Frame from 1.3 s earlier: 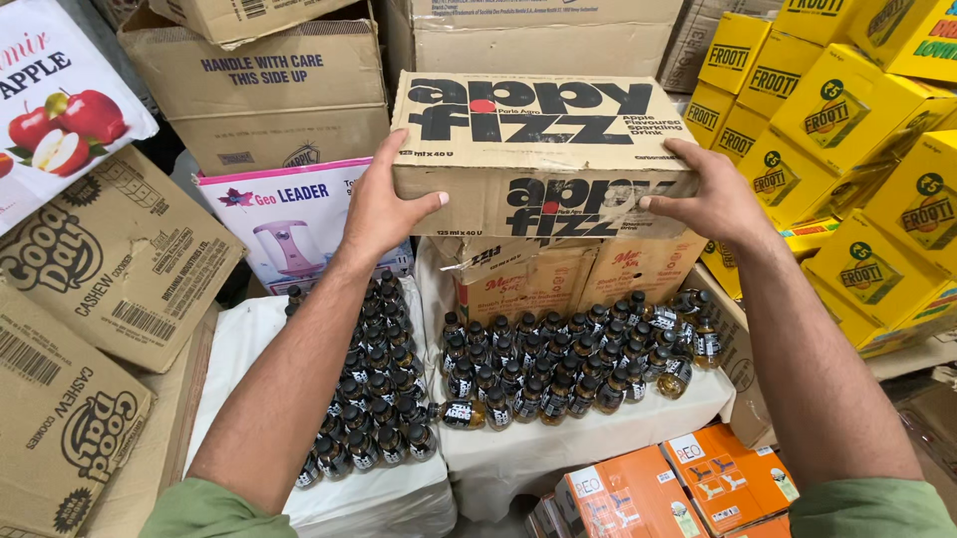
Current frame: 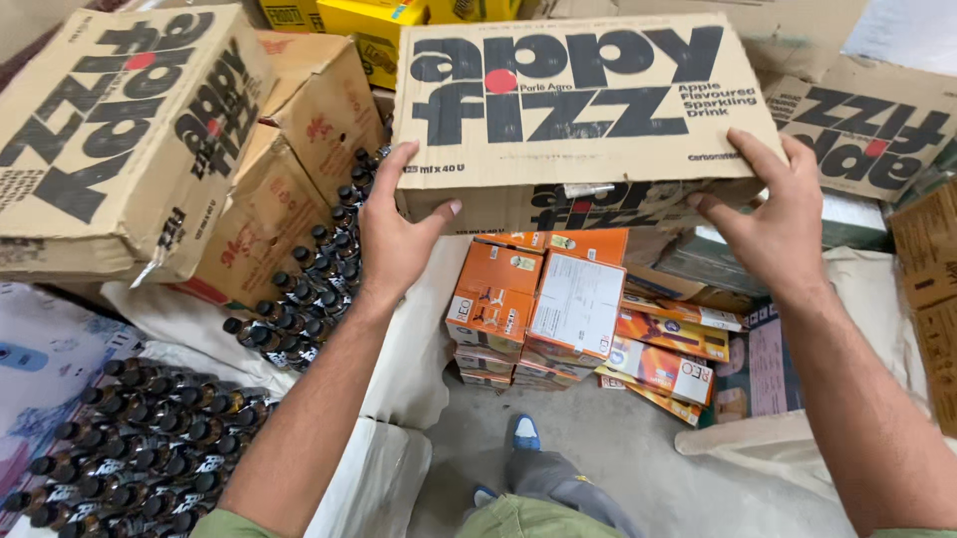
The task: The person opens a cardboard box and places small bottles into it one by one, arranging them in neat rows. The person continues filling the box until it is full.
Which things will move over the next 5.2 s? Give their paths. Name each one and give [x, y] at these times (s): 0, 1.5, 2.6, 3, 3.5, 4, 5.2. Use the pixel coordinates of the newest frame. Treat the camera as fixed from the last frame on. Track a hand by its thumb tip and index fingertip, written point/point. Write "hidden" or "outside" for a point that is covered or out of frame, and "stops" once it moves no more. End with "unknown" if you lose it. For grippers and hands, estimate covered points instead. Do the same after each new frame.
Appy Fizz cardboard box: [576, 120] [582, 250] [583, 251] [582, 251] [590, 228] [594, 193] [588, 198]
left hand: [451, 204]/[416, 145] [491, 290]/[482, 264] [495, 286]/[481, 263] [493, 284]/[478, 262] [485, 209]/[468, 191] [511, 132]/[495, 105] [497, 121]/[491, 91]
right hand: [700, 202]/[735, 133] [670, 287]/[686, 285] [667, 246]/[674, 255] [668, 258]/[669, 262] [736, 212]/[707, 225] [708, 132]/[732, 116] [706, 136]/[710, 128]

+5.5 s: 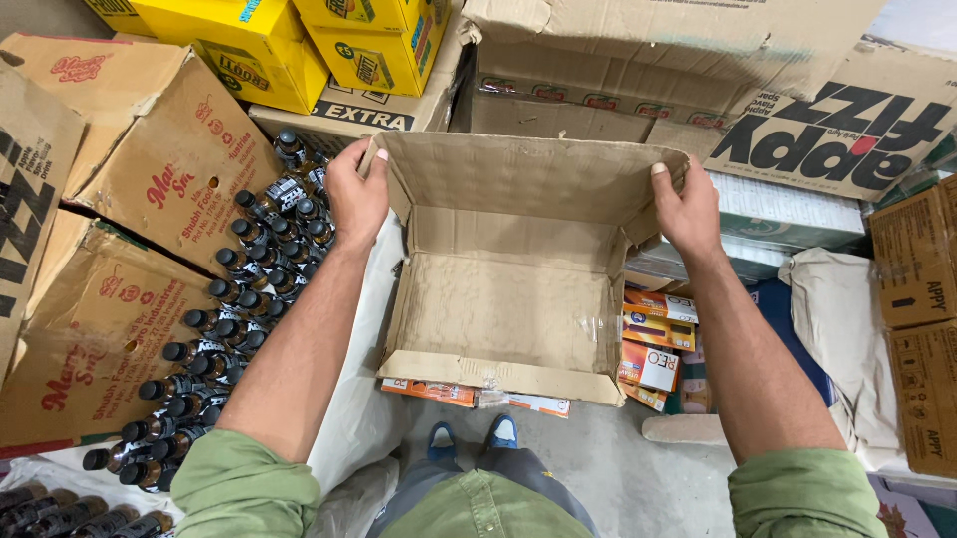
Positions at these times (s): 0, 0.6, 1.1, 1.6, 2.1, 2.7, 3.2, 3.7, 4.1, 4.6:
left hand: [386, 157]/[382, 138] [385, 151]/[392, 143] [372, 147]/[376, 159] [366, 135]/[371, 143] [375, 164]/[380, 176] [380, 164]/[384, 169] [390, 169]/[395, 169] [389, 178]/[362, 152] [421, 271]/[425, 251] [454, 402]/[466, 364]
right hand: [657, 168]/[660, 167] [656, 138]/[657, 132] [655, 136]/[677, 131] [651, 136]/[666, 145] [638, 157]/[664, 155] [635, 171]/[645, 174] [619, 169]/[666, 167] [641, 179]/[689, 159] [591, 282]/[591, 252] [516, 411]/[514, 381]

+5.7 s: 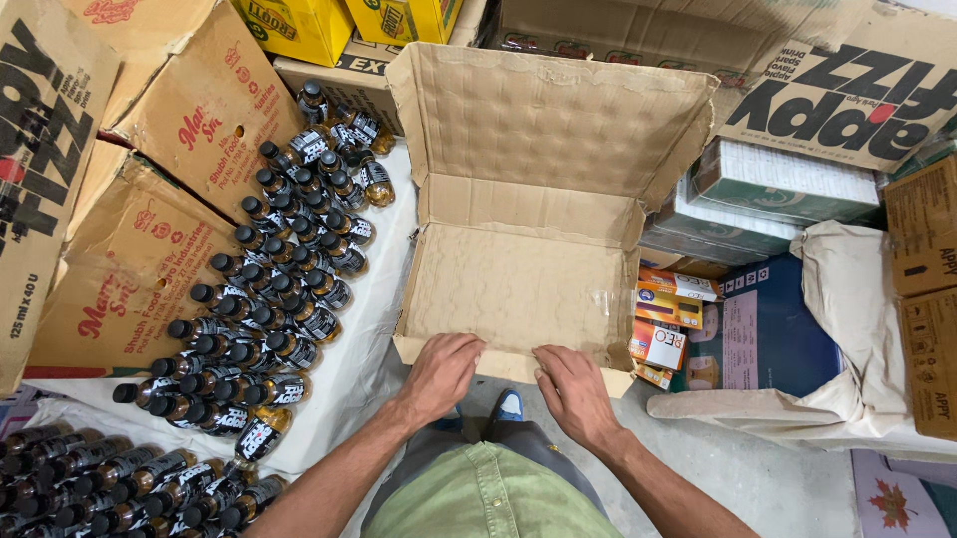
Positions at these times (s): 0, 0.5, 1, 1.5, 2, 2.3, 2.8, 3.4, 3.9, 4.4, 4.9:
scrap of clear tape: [600, 302] [600, 302] [600, 302] [600, 293] [609, 288] [640, 289] [668, 313] hidden hidden hidden hidden
left hand: [471, 360]/[487, 348] [477, 357]/[480, 353] [534, 313]/[538, 309] [589, 310]/[593, 310] [596, 316]/[590, 317] [597, 304]/[596, 304] [596, 311]/[597, 308] [593, 309]/[595, 304] [515, 274]/[523, 256] [377, 297]/[376, 268] [309, 237]/[297, 202]
right hand: [540, 373]/[535, 353] [535, 370]/[535, 364] [578, 318]/[575, 311] [614, 281]/[608, 276] [622, 276]/[607, 274] [652, 280]/[642, 279] [682, 301]/[679, 287] [687, 293]/[685, 290] [581, 260]/[576, 234] [410, 268]/[401, 246] [329, 220]/[309, 196]

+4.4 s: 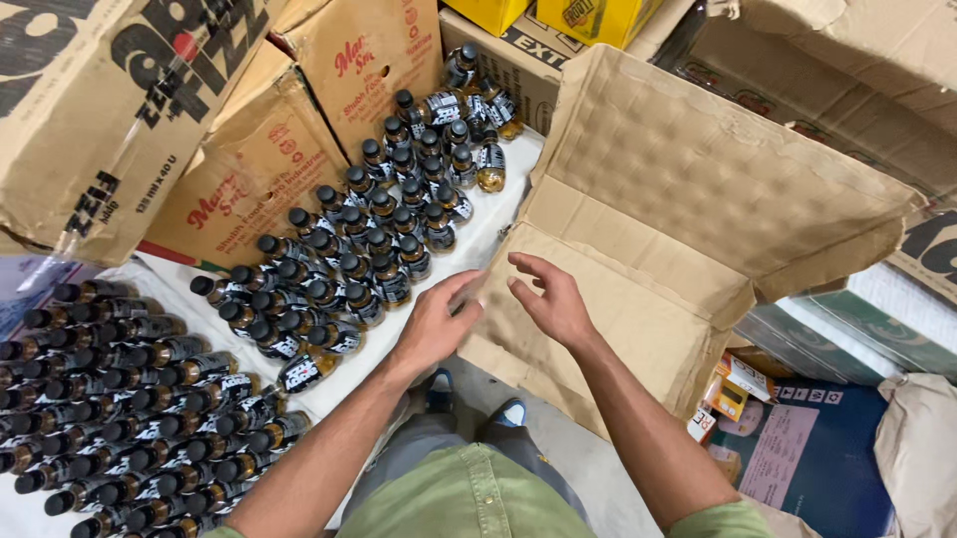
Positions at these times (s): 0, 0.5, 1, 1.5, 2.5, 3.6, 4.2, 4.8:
small black-capped drink bottle: [437, 232] [437, 232] [477, 202] [545, 227] [528, 225] hidden hidden [527, 227]
small black-capped drink bottle: [489, 164] [489, 164] [489, 164] [489, 164] [489, 164] [486, 158] [500, 179] [554, 248]
left hand: [476, 305]/[482, 273] [433, 220]/[431, 180] [454, 213]/[457, 173] [527, 153]/[533, 181] [523, 157]/[529, 187] [471, 147]/[473, 168] [471, 160]/[494, 184] [528, 222]/[536, 249]
right hand: [513, 284]/[510, 257] [452, 206]/[441, 175] [456, 196]/[455, 174] [542, 218]/[547, 198] [534, 216]/[535, 196] [475, 167]/[490, 135] [490, 193]/[515, 155] [548, 251]/[565, 231]

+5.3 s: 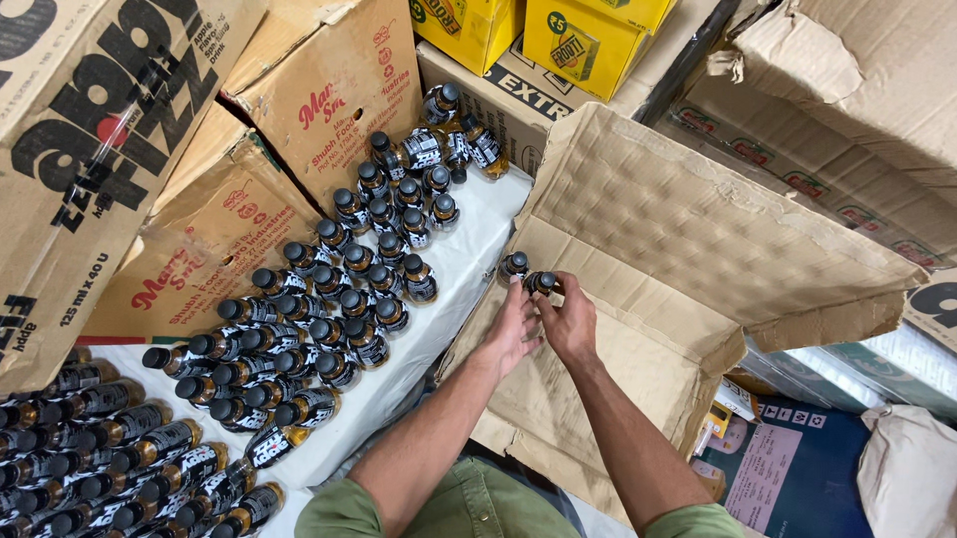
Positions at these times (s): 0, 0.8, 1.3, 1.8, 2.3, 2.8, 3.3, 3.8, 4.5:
small black-capped drink bottle: [423, 148] [423, 148] [423, 148] [423, 148] [423, 148] [426, 143] [431, 149] [543, 261] [572, 299]
left hand: [516, 272]/[526, 291] [503, 276]/[520, 293] [500, 281]/[500, 277] [419, 208]/[438, 204] [371, 140]/[395, 158] [360, 126]/[390, 154] [388, 155]/[398, 146] [536, 267]/[525, 248] [550, 286]/[556, 301]
right hand: [538, 295]/[551, 275] [540, 294]/[552, 265] [526, 285]/[536, 252] [457, 224]/[457, 185] [419, 165]/[406, 130] [415, 160]/[391, 139] [417, 171]/[431, 123] [531, 260]/[541, 240] [579, 307]/[584, 282]

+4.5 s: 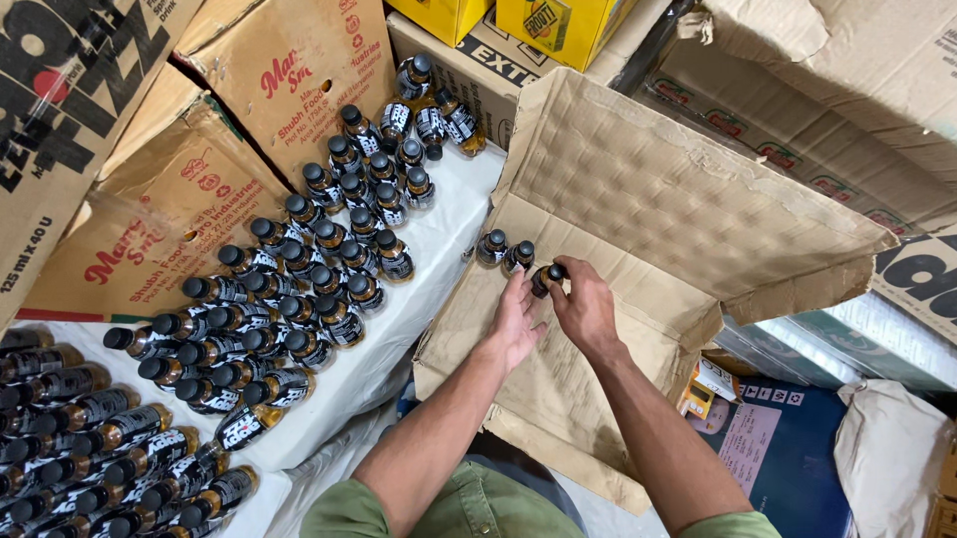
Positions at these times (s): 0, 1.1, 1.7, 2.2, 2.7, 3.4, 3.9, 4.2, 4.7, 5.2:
small black-capped drink bottle: [410, 186] [410, 186] [410, 186] [408, 184] [455, 199] [597, 309] [573, 295] [576, 290] [575, 291] hidden
left hand: [521, 261]/[530, 279] [515, 280]/[508, 276] [433, 217]/[424, 209] [349, 167]/[393, 189] [442, 217]/[433, 191] [561, 290]/[571, 305] [553, 291]/[548, 293] [553, 291]/[545, 291] [552, 287]/[545, 288] [524, 282]/[525, 260]
right hand: [551, 282]/[557, 258] [552, 281]/[558, 255] [453, 232]/[447, 199] [403, 197]/[405, 167] [450, 204]/[463, 184] [602, 312]/[603, 286] [585, 300]/[575, 279] [580, 299]/[576, 279] [580, 295]/[575, 276] [542, 270]/[543, 247]

